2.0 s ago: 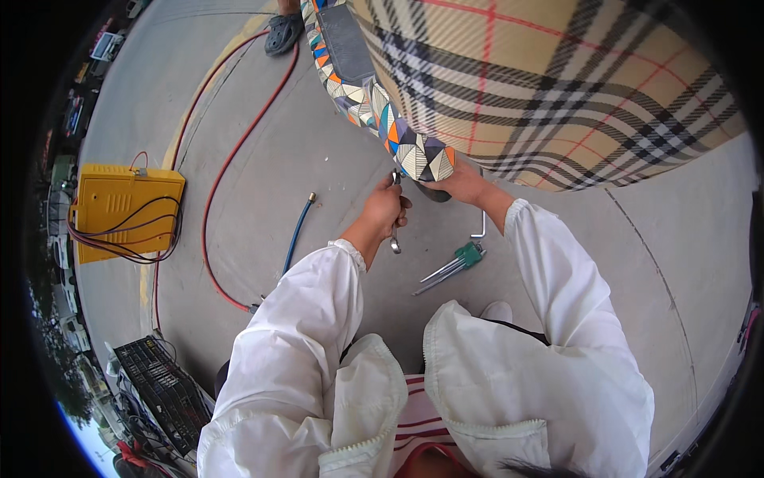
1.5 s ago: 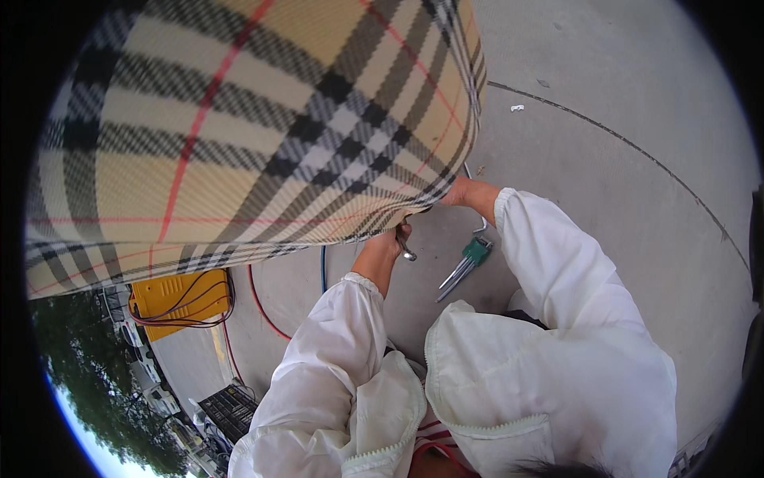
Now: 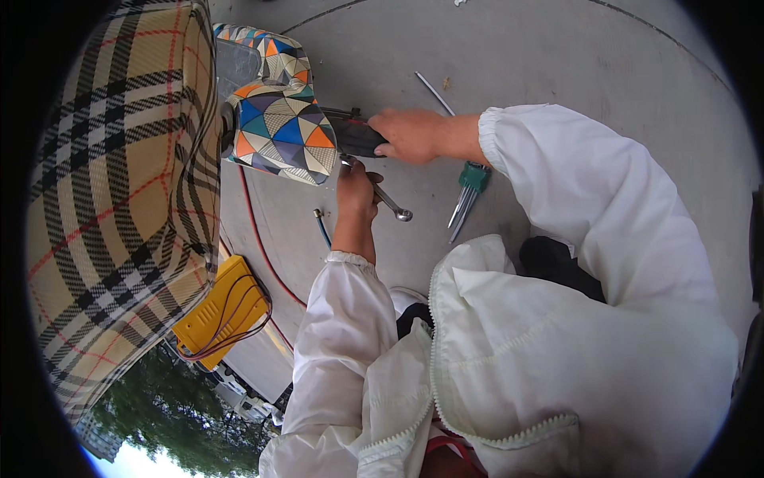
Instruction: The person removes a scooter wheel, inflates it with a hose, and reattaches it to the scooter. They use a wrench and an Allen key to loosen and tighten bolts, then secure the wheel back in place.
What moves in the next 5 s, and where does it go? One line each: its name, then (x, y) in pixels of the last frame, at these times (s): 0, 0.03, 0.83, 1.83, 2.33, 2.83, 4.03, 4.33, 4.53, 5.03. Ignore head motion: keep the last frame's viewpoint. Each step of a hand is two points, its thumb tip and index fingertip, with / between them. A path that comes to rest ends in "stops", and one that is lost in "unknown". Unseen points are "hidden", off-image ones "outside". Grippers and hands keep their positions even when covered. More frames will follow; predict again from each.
left hand: (355, 161)/(362, 160) (355, 161)/(362, 161) (357, 178)/(373, 181) (354, 163)/(367, 172) (353, 164)/(361, 164) (371, 169)/(380, 172) (361, 163)/(376, 170) (365, 174)/(378, 180) (350, 172)/(370, 172) (350, 167)/(372, 167)
right hand: (381, 151)/(379, 132) (380, 151)/(379, 132) (375, 154)/(377, 130) (373, 155)/(375, 132) (375, 156)/(377, 133) (374, 158)/(376, 132) (378, 155)/(377, 129) (375, 157)/(375, 129) (375, 157)/(374, 129) (421, 95)/(425, 87)

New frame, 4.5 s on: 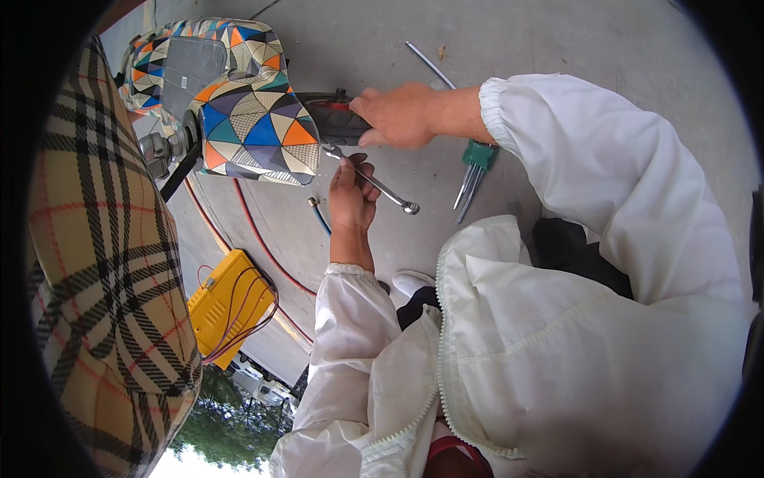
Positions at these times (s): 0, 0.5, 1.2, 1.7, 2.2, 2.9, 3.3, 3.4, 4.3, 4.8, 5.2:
large silver L-shaped Allen key: (444, 79) (450, 85) (397, 55) (372, 75) (374, 80) (383, 77) stops
left hand: (342, 158)/(364, 156) (342, 153)/(366, 151) (341, 153)/(365, 150) (343, 155)/(367, 151) (347, 153)/(368, 149) (347, 163)/(369, 160) (336, 155)/(346, 149) (335, 153)/(346, 148) (341, 161)/(363, 158) (335, 147)/(353, 143) (348, 156)/(362, 151)
right hand: (367, 142)/(363, 110) (413, 67)/(417, 57) (403, 62)/(402, 59) (375, 80)/(377, 82) (382, 86)/(364, 78) (391, 83)/(389, 80) (389, 83)/(391, 81) (390, 84)/(391, 82) stops

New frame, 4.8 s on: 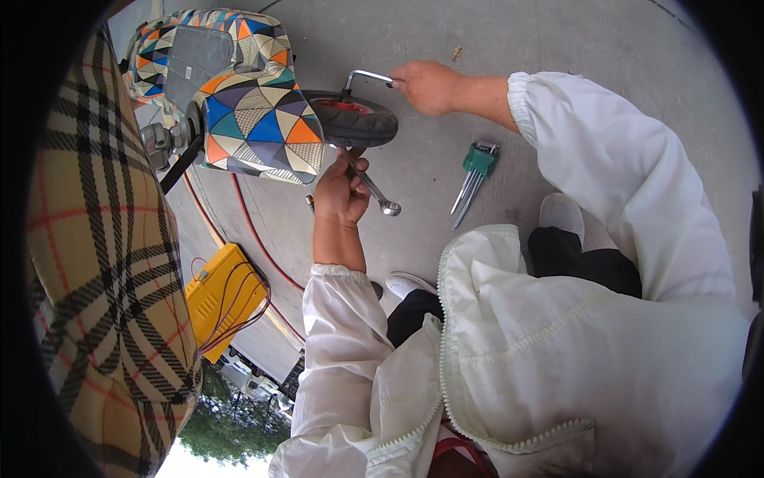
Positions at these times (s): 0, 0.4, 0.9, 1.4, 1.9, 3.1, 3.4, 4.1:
silver combination wrench: (366, 180) (372, 179) (380, 169) (375, 189) (356, 187) (374, 188) (360, 191) (380, 172)
left hand: (337, 147)/(355, 143) (349, 156)/(364, 152) (378, 160)/(382, 161) (367, 177)/(378, 177) (338, 169)/(360, 166) (368, 178)/(378, 177) (344, 176)/(363, 172) (373, 158)/(380, 160)

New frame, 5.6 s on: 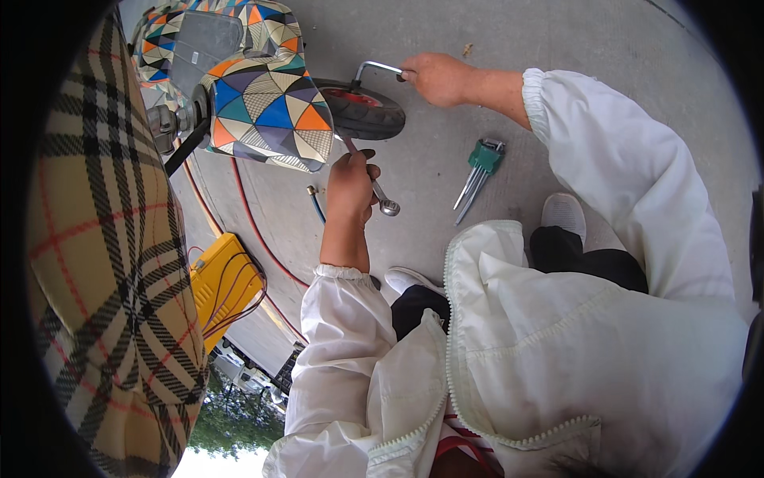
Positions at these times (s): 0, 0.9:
silver combination wrench: (369, 176) (382, 192)

